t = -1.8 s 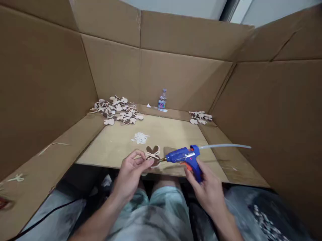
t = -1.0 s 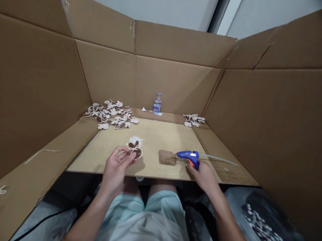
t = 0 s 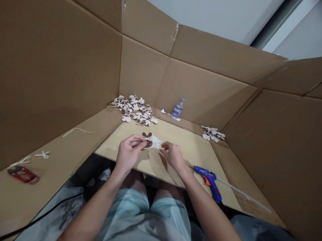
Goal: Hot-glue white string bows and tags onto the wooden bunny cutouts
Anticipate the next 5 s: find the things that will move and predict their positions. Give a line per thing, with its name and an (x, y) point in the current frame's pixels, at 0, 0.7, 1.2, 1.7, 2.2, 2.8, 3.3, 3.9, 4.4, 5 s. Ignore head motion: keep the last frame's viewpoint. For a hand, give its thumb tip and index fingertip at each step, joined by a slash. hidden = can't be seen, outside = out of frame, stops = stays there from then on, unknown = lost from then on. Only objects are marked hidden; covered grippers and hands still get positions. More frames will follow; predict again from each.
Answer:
brown bunny cutout with white bow: (147, 140) (143, 136) (146, 137) (147, 138) (156, 141) (157, 144) (160, 146) (163, 153) (171, 173) (264, 148)
small white tag: hidden (160, 140) (162, 143) (161, 144) (163, 152) (163, 153) (164, 154) (167, 162) hidden hidden
left hand: (148, 142)/(145, 142) (144, 139)/(146, 136) (147, 141)/(149, 138) (148, 142)/(150, 139) (156, 151)/(161, 145) (159, 154)/(162, 150) (161, 156)/(162, 154) (166, 163)/(159, 161) (172, 186)/(172, 182) (156, 143)/(154, 150)
right hand: (162, 150)/(161, 147) (158, 139)/(160, 140) (163, 141)/(163, 143) (163, 142)/(162, 142) (165, 155)/(165, 155) (166, 155)/(166, 155) (165, 157)/(169, 157) (172, 167)/(176, 150) (176, 178)/(172, 177) (215, 174)/(218, 156)

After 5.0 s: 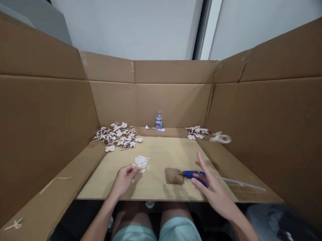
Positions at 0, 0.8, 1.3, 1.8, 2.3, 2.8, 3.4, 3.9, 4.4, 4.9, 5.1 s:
blue hot glue gun: (198, 176) (198, 176) (198, 176) (198, 176) (199, 180) (201, 178) (187, 177) (182, 180) (183, 180) stops
brown bunny cutout with white bow: (220, 139) (217, 149) (213, 153) (201, 132) hidden hidden hidden hidden hidden hidden hidden
brown bunny cutout with white bow: hidden (133, 139) (142, 144) (139, 164) (141, 172) (146, 176) (150, 180) stops
left hand: (138, 166)/(140, 173) (139, 143)/(138, 141) (145, 142)/(142, 138) (138, 163)/(134, 158) (141, 174)/(139, 174) (151, 183)/(151, 179) (156, 191)/(154, 181) stops
right hand: (191, 178)/(192, 158) (211, 178)/(211, 183) (206, 152)/(208, 152) (199, 147)/(198, 141) (201, 187)/(202, 184) (206, 186)/(205, 187) (186, 193)/(189, 178) (182, 194)/(182, 180) (185, 194)/(184, 179) (186, 193)/(186, 178) (187, 192)/(186, 178)

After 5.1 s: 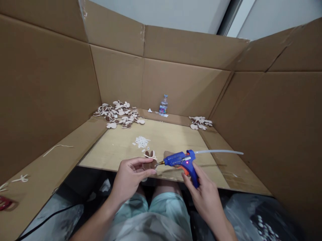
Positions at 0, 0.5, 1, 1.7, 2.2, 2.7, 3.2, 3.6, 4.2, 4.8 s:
blue hot glue gun: (185, 161) (195, 161) (197, 165) stops
brown bunny cutout with white bow: (149, 160) (142, 153) (133, 148) (127, 147) (134, 151) (145, 157) (148, 159) (149, 160) (152, 165) (152, 166)
left hand: (156, 171)/(154, 160) (148, 162)/(146, 153) (139, 155)/(137, 148) (133, 155)/(132, 146) (139, 159)/(138, 150) (149, 168)/(149, 159) (150, 168)/(153, 162) (152, 170)/(153, 164) (155, 177)/(155, 172) (155, 177)/(153, 173)
right hand: (185, 173)/(186, 161) (193, 167)/(196, 167) (194, 169)/(202, 166) (141, 175)/(142, 165) (153, 170)/(151, 171) (158, 170)/(162, 167) (156, 170)/(158, 170) (156, 170)/(159, 168) (156, 178)/(165, 166) (167, 169)/(164, 167)

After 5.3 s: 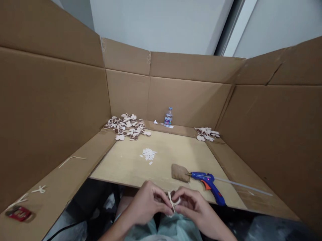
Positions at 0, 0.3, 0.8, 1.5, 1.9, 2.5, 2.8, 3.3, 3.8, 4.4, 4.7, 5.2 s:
blue hot glue gun: (208, 180) (208, 180) (207, 178) (208, 171) (209, 164) (192, 173) (194, 173) (196, 173) (199, 169) (208, 180) stops
brown bunny cutout with white bow: (173, 201) (178, 208) hidden hidden hidden hidden hidden hidden hidden hidden hidden hidden
brown bunny cutout with white bow: (120, 137) (120, 137) (120, 134) (120, 130) (153, 155) (163, 169) (163, 169) (163, 169) (160, 168) (140, 157) (136, 156) (138, 156)
left hand: (177, 217)/(176, 210) (157, 172)/(158, 173) unknown
right hand: (175, 208)/(173, 203) (185, 204)/(181, 194) (206, 180)/(204, 170) (216, 184)/(211, 180) (212, 177)/(208, 166) (192, 187)/(194, 173) (195, 187)/(196, 172) (198, 187)/(198, 172) (201, 181)/(202, 171) (205, 186)/(212, 185) (164, 184)/(162, 175) (150, 190)/(147, 189)

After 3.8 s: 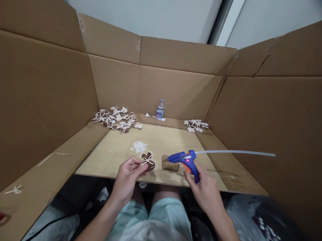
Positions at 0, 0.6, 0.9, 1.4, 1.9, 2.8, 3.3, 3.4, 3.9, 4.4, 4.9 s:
blue hot glue gun: (187, 159) (195, 169) stops
brown bunny cutout with white bow: (148, 161) (128, 151) (124, 150) (126, 150) (139, 156) (146, 161) (148, 167) (148, 168) (152, 180) (163, 206) (179, 118)
small white tag: hidden hidden hidden (136, 181) (148, 174) (149, 169) (151, 176) (151, 177) (157, 196) (165, 217) hidden
left hand: (148, 164)/(142, 166) (129, 152)/(122, 153) (124, 151)/(117, 153) (124, 152)/(119, 154) (138, 158)/(133, 158) (145, 165)/(142, 164) (150, 175)/(143, 170) (150, 176)/(143, 170) (158, 196)/(148, 180) (154, 190)/(151, 178) (130, 131)/(128, 128)
right hand: (188, 171)/(190, 161) (192, 174)/(199, 173) (153, 176)/(152, 168) (138, 183)/(136, 181) (150, 174)/(158, 169) (152, 169)/(157, 170) (150, 177)/(159, 166) (152, 180)/(159, 167) (158, 194)/(153, 180) (165, 186)/(165, 195) (196, 171)/(196, 163)

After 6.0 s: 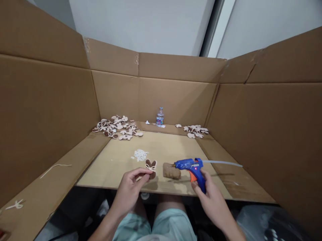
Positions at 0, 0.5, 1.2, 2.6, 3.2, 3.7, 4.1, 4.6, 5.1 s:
blue hot glue gun: (193, 167) (182, 175) (184, 175) (192, 173) stops
brown bunny cutout with white bow: (150, 169) (151, 173) (151, 173) (126, 162) (117, 162) (120, 161) (125, 161) (128, 164) (127, 166)
small white tag: hidden hidden hidden hidden hidden (142, 157) (139, 169) stops
left hand: (151, 174)/(153, 173) (153, 181)/(157, 176) (153, 182)/(156, 176) (130, 167)/(133, 164) (124, 165)/(128, 162) (127, 165)/(131, 161) (132, 170)/(137, 164) (137, 173)/(139, 168) (137, 175)/(139, 174)
right hand: (194, 180)/(195, 171) (181, 188)/(181, 178) (184, 188)/(183, 178) (188, 178)/(194, 172) (137, 158)/(139, 156) (141, 154)/(142, 157) (140, 170)/(141, 169) (141, 171)/(142, 172) (141, 173)/(143, 174)

